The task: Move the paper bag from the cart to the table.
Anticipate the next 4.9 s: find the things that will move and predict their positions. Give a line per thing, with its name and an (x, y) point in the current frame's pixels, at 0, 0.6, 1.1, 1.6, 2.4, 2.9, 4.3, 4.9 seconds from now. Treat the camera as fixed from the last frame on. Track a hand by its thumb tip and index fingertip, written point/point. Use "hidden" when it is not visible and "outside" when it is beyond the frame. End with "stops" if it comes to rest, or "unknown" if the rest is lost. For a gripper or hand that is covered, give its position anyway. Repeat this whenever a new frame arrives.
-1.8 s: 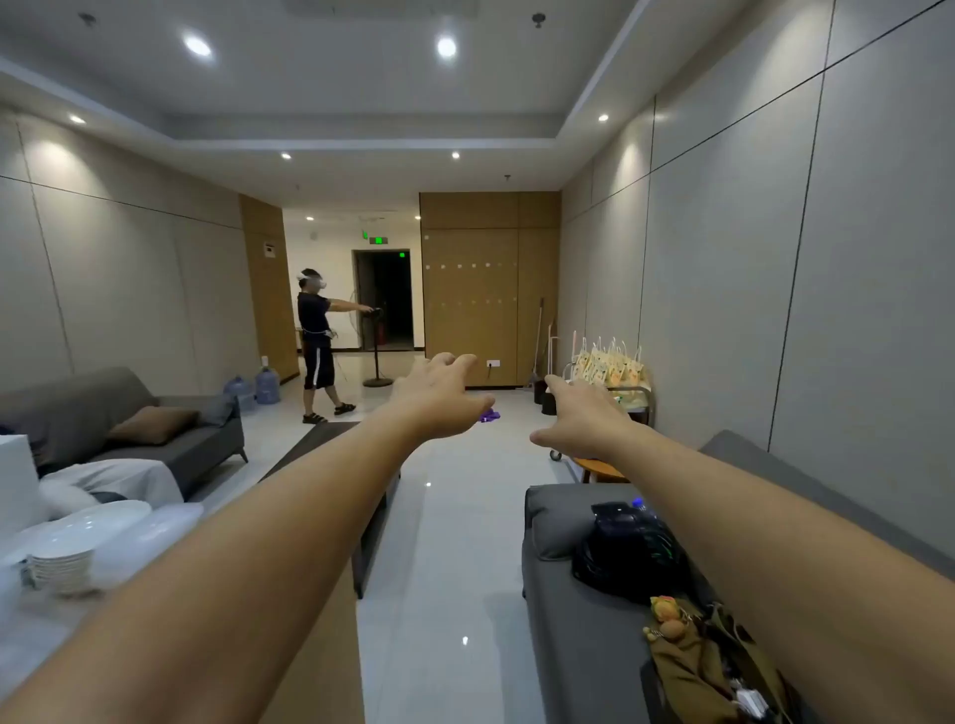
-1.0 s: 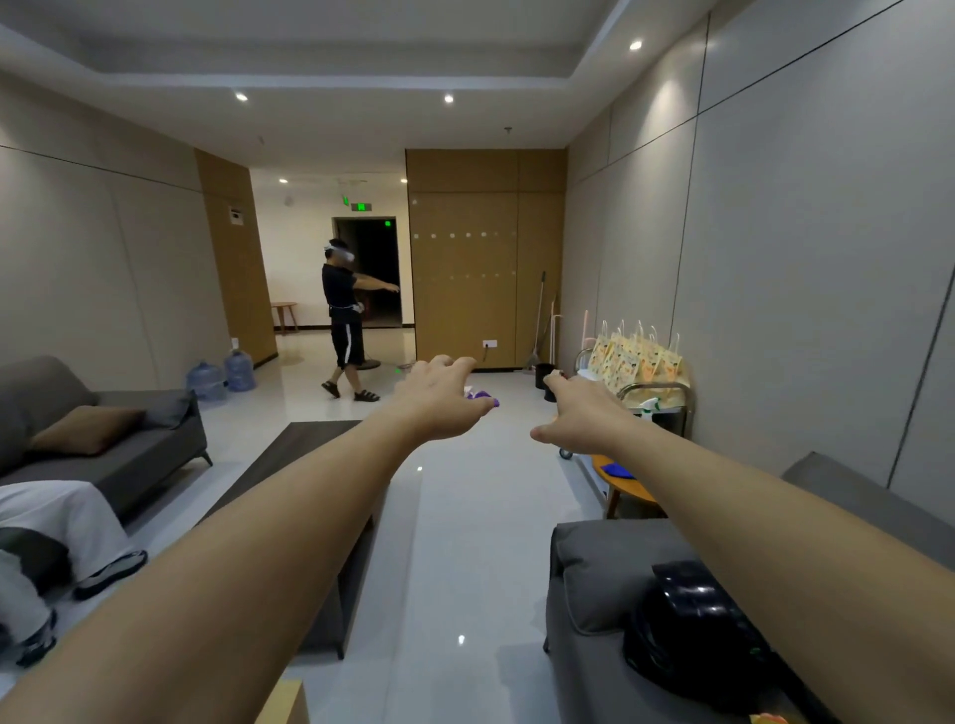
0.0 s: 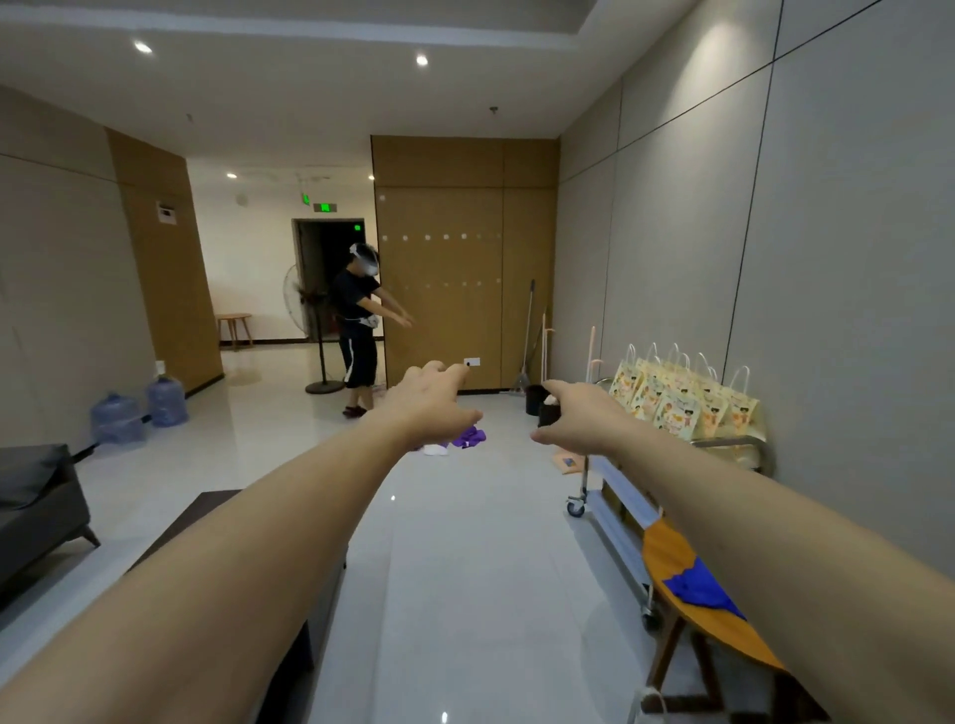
yellow cartoon paper bag: (627, 384) (627, 384) (627, 384) (627, 384) (627, 384) (627, 384) (613, 374) (613, 341)
left hand: (478, 410)/(466, 369) (443, 358)/(440, 339) (455, 324)/(452, 311) (495, 328)/(497, 319) (556, 338)/(563, 331) (588, 347)/(596, 343) (615, 338)/(625, 338) (612, 311)/(622, 308)
right hand: (529, 433)/(542, 387) (473, 367)/(485, 345) (473, 334)/(483, 317) (508, 338)/(520, 327) (570, 351)/(586, 345) (604, 353)/(621, 348) (625, 328)/(622, 325) (618, 287)/(617, 287)

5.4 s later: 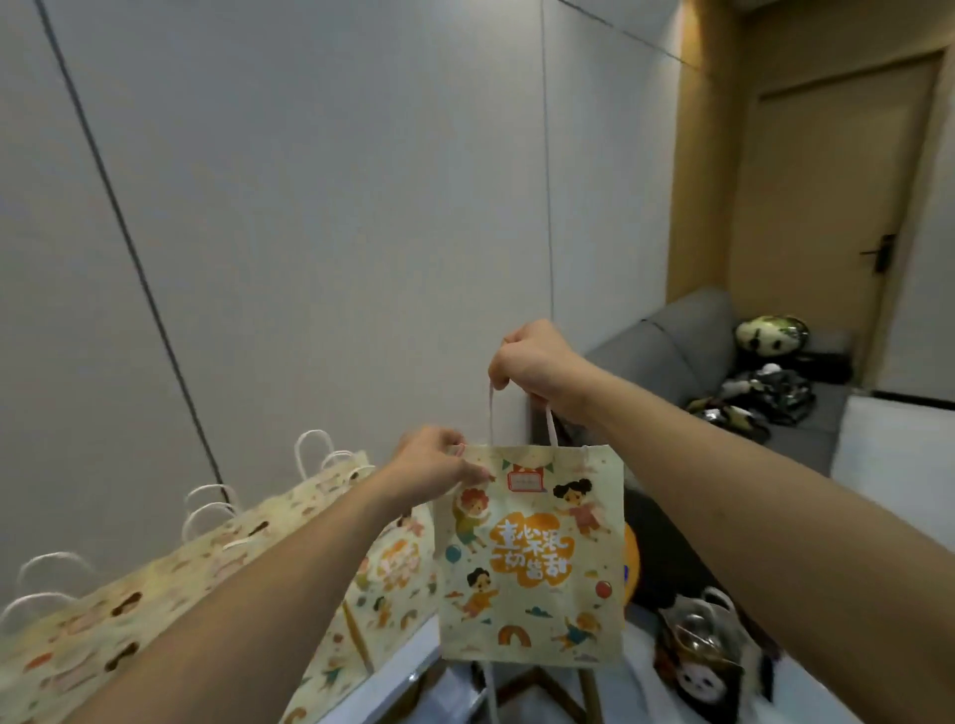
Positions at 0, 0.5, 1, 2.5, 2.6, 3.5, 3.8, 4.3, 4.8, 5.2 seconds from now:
yellow cartoon paper bag: (531, 552) (924, 607) outside hidden hidden hidden hidden hidden hidden hidden
left hand: (490, 471)/(477, 460) (891, 515)/(876, 506) outside unknown
right hand: (502, 380)/(499, 380) (950, 441)/outside outside unknown

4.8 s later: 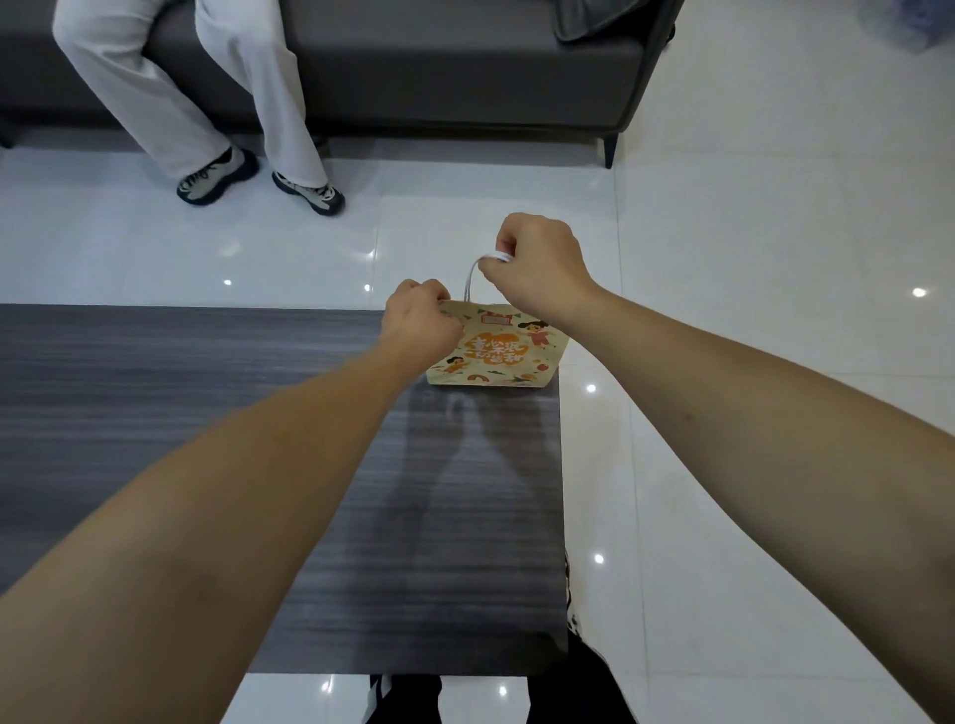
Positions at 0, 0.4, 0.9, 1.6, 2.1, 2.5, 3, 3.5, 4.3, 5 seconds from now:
yellow cartoon paper bag: (495, 346) (496, 349) (501, 335) (505, 326) (486, 334) stops
left hand: (443, 312)/(446, 299) (447, 311)/(442, 287) (444, 278)/(448, 283) (435, 274)/(442, 262) (429, 233)/(424, 196) (498, 268)/(520, 191) unknown
right hand: (491, 257)/(497, 253) (487, 280)/(485, 281) (489, 226)/(500, 242) (485, 235)/(487, 234) (500, 232)/(518, 180) (595, 422)/(661, 311) unknown

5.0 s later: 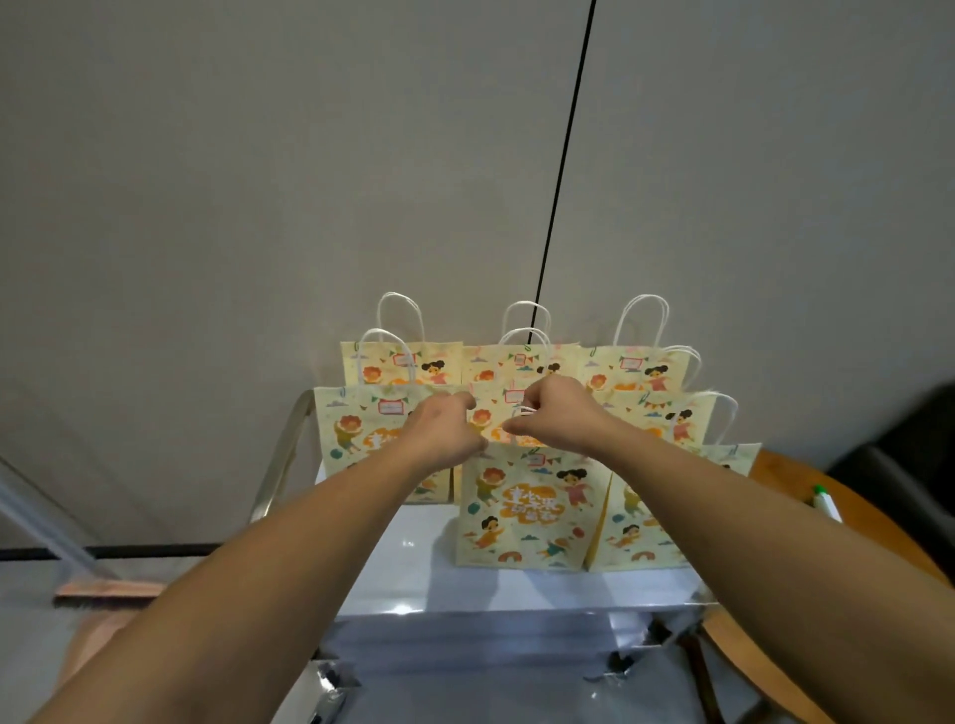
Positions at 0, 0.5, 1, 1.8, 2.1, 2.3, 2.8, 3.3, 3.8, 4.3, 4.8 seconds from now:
yellow cartoon paper bag: (530, 505) (531, 515) outside hidden hidden hidden hidden hidden hidden hidden hidden
left hand: (487, 440)/(470, 397) (540, 451)/(525, 437) outside unknown
right hand: (506, 422)/(535, 424) (562, 385)/(592, 404) outside unknown

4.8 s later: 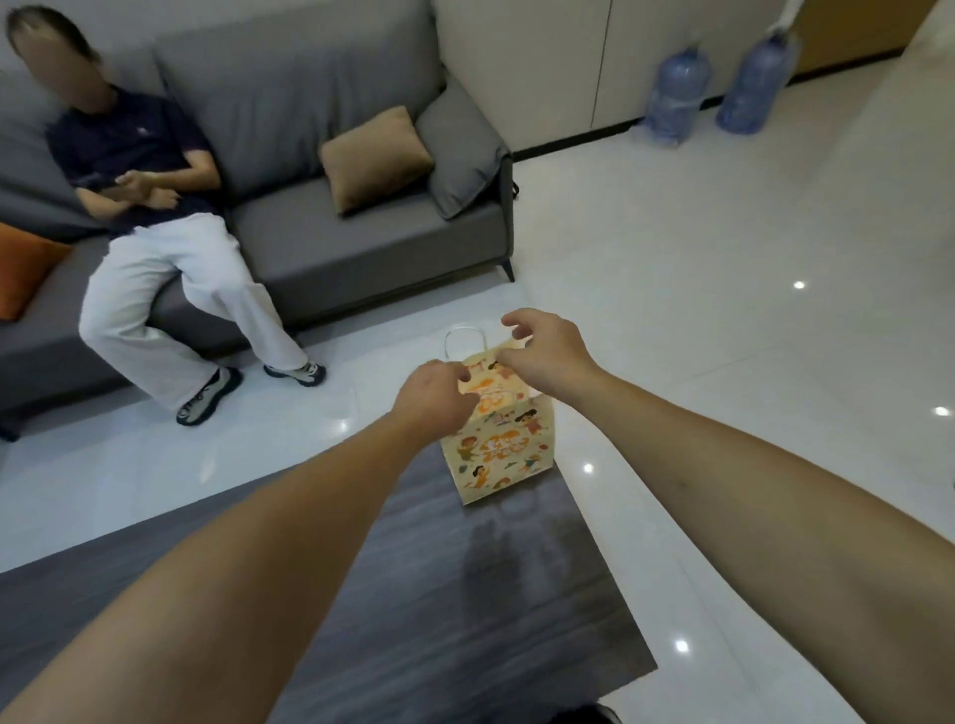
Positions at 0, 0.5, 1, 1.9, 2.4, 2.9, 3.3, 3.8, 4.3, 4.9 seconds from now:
left hand: (475, 390)/(466, 373) (737, 530)/(728, 459) unknown
right hand: (495, 351)/(503, 316) (811, 624)/(863, 538) unknown

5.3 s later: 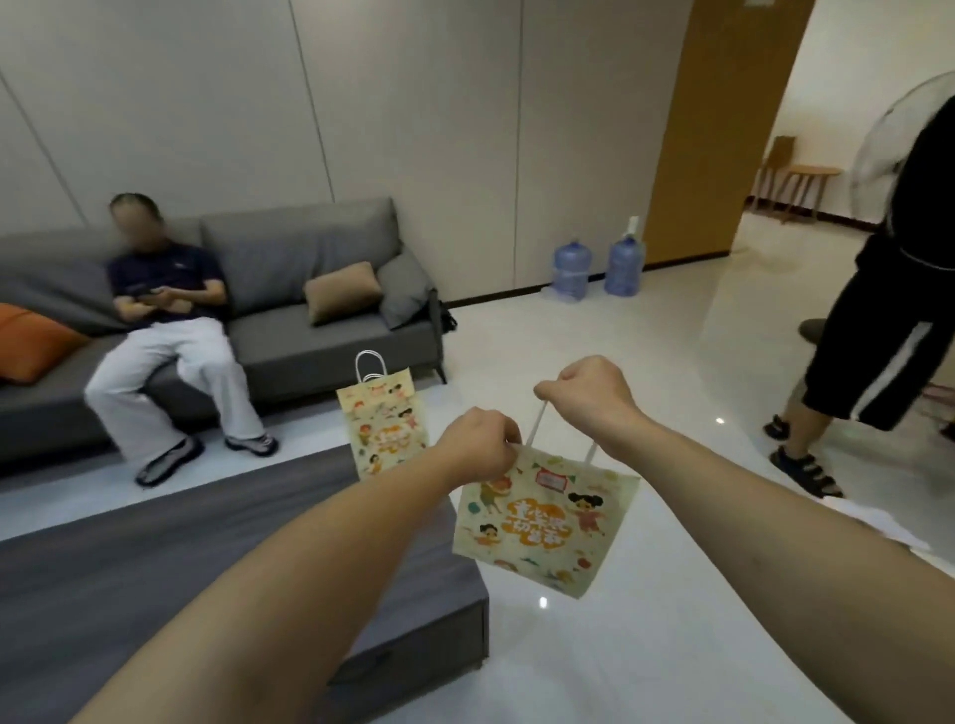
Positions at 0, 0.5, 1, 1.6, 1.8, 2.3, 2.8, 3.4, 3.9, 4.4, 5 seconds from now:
yellow cartoon paper bag: (540, 521) (446, 477) (399, 446) (385, 441) (381, 439) (395, 426) hidden hidden hidden hidden hidden
left hand: (508, 445)/(518, 450) (410, 436)/(414, 440) (379, 430)/(381, 438) (368, 444)/(363, 439) (365, 440)/(362, 434) (451, 360)/(450, 350) (930, 478)/(943, 453) unknown
right hand: (541, 392)/(568, 400) (423, 378)/(447, 378) (376, 386)/(395, 388) (363, 404)/(369, 410) (367, 405)/(369, 408) (468, 365)/(477, 352) (919, 515)/outside unknown

